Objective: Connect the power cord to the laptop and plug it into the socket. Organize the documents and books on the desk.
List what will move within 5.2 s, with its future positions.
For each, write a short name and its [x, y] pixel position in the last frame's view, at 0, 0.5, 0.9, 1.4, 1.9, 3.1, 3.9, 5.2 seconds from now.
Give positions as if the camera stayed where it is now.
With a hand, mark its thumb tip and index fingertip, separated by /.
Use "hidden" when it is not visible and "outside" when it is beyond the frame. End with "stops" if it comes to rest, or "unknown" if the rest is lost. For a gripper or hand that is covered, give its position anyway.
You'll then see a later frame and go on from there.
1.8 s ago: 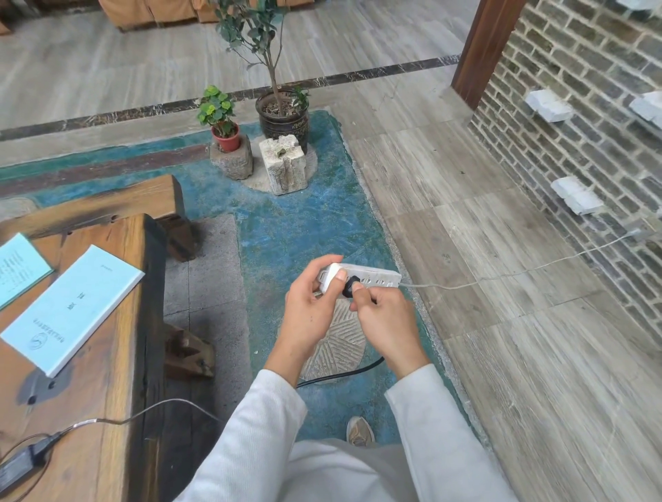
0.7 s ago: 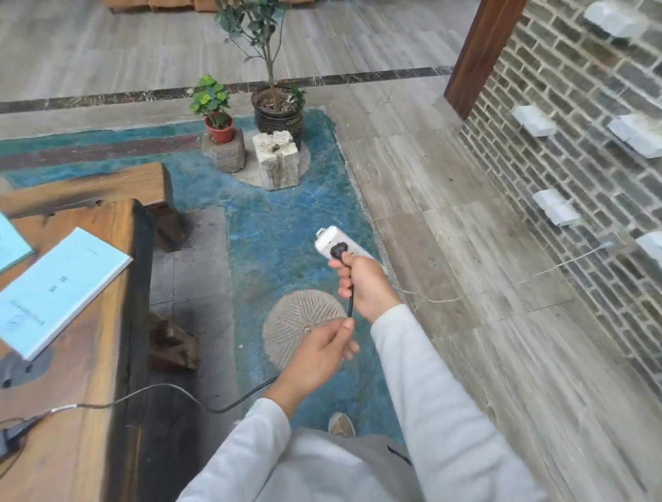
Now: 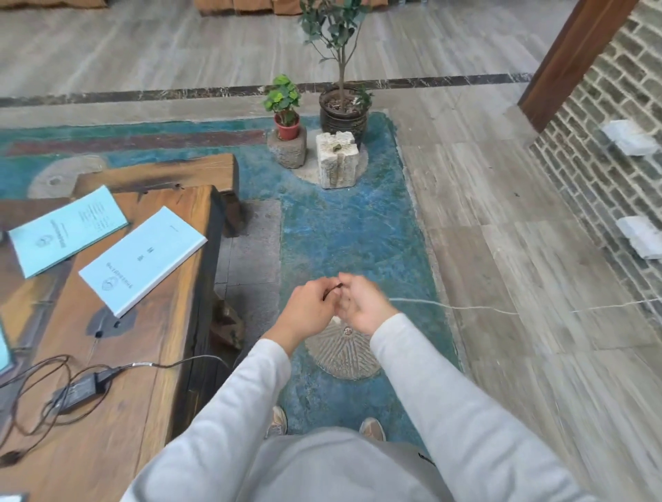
white power strip: [390, 301] [371, 331] [296, 350] [300, 336] [283, 377] [343, 382] [343, 382] hidden
black laptop power cord: [331, 291] [289, 332] [262, 341] [226, 358] [228, 380] [266, 392] [268, 379] [268, 379]
left hand: [336, 291]/[340, 299] [272, 339]/[273, 356] [267, 342]/[261, 360] [227, 365]/[221, 382] [223, 386]/[226, 392] [248, 372]/[244, 372] [230, 275]/[187, 264] [50, 293]/[8, 321]
right hand: [338, 281]/[330, 283] [327, 326]/[319, 323] [282, 322]/[277, 321] [239, 350]/[233, 348] [232, 390]/[223, 384] [337, 319]/[342, 298] [281, 245]/[282, 206] [81, 252]/[55, 241]

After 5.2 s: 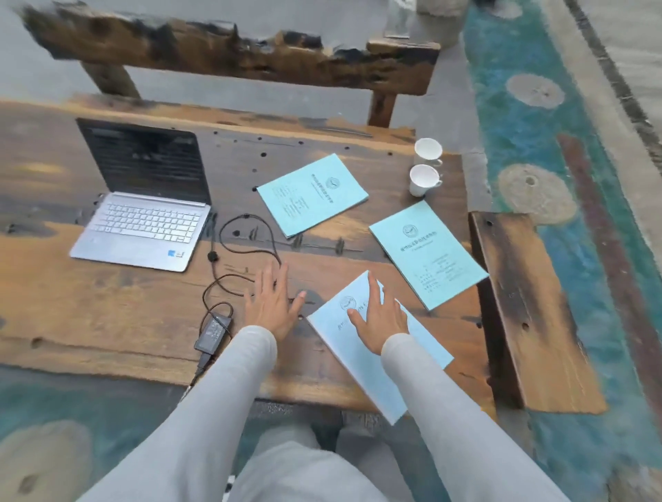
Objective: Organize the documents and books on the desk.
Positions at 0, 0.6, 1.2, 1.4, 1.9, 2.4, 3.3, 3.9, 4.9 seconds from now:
teal booklet: [312, 194] [312, 194] [314, 194] [314, 196] [325, 200] [339, 236] [297, 255] [292, 254] [287, 250]
light blue bound document: [374, 350] [374, 350] [374, 350] [374, 350] [374, 350] [374, 350] [374, 350] [374, 350] [377, 337]
left hand: [302, 291]/[282, 262] [278, 209]/[267, 190] [282, 192]/[272, 181] [283, 189]/[274, 189] [291, 196]/[295, 191] [295, 257]/[299, 252] [268, 271]/[254, 252] [263, 272]/[254, 254] [354, 356]/[351, 351]
right hand: [352, 306]/[373, 276] [320, 222]/[336, 217] [308, 207]/[321, 213] [310, 205]/[323, 213] [338, 219]/[336, 222] [363, 245]/[359, 236] [318, 267]/[324, 255] [314, 264]/[321, 258] [399, 295]/[404, 303]

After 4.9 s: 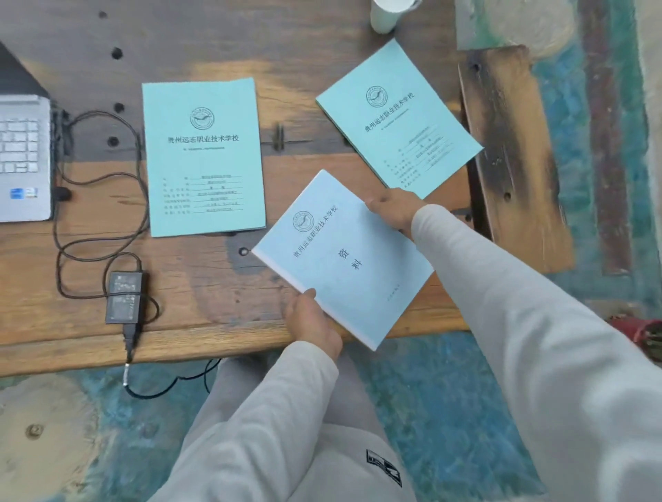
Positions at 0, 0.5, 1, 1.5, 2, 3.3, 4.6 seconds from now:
light blue bound document: [346, 259] [352, 255] [294, 176] [212, 154] [194, 149] [179, 149] [243, 123]
left hand: [320, 294]/[316, 286] [341, 267]/[343, 264] [248, 140]/[263, 143] [166, 144]/[169, 142] [153, 148]/[157, 146] [149, 150]/[149, 149] [383, 131]/[385, 124]
right hand: [368, 200]/[375, 207] [348, 197]/[370, 194] [324, 147]/[309, 158] [264, 138]/[261, 129] [247, 130]/[249, 124] [243, 135]/[264, 140] [414, 101]/[430, 98]

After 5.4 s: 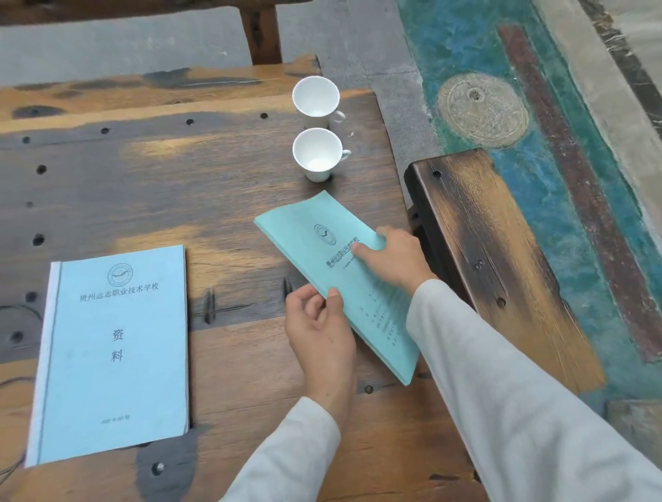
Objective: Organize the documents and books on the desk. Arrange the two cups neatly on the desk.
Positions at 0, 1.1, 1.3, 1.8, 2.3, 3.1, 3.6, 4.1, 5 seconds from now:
teal booklet: [346, 277] [111, 352] stops
white cup: [318, 154] [318, 154] [318, 154] [318, 154] [318, 154] [319, 149] [319, 161] [294, 285] outside
left hand: [334, 289]/[327, 286] [35, 352]/[45, 338] [38, 349]/[47, 337] [36, 344]/[47, 333] [64, 291]/[57, 269] [300, 148]/[317, 141] [299, 161]/[306, 161] [265, 277]/[290, 273] outside
right hand: [353, 243]/[369, 247] [160, 316]/[157, 313] [161, 313]/[165, 313] [157, 316]/[165, 306] [213, 278]/[238, 261] [340, 129]/[339, 123] [341, 161]/[328, 160] [313, 293]/[303, 261] outside

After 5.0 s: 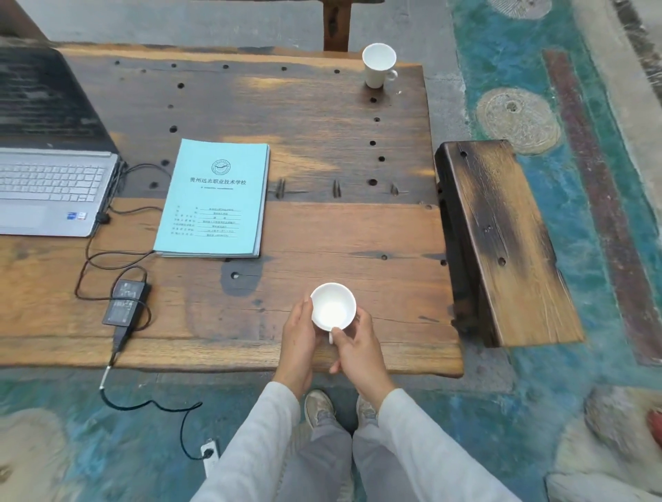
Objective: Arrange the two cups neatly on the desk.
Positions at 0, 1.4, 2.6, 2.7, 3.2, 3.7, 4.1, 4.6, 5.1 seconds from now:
white cup: [379, 64] [379, 64] [381, 62] [383, 63] [387, 78] [396, 150] [391, 251] [382, 301] [378, 316]
left hand: [311, 298]/[326, 300] [359, 93]/[348, 103] [374, 39]/[370, 56] [375, 40]/[373, 57] [372, 48]/[376, 65] [373, 131]/[381, 142] [379, 245]/[384, 244] [383, 299]/[376, 292] [373, 311]/[367, 305]
right hand: [333, 329]/[346, 306] [426, 113]/[438, 104] [394, 62]/[386, 56] [396, 66]/[388, 57] [397, 88]/[398, 76] [408, 165]/[409, 144] [402, 267]/[402, 246] [391, 319]/[395, 297] [386, 337]/[392, 313]

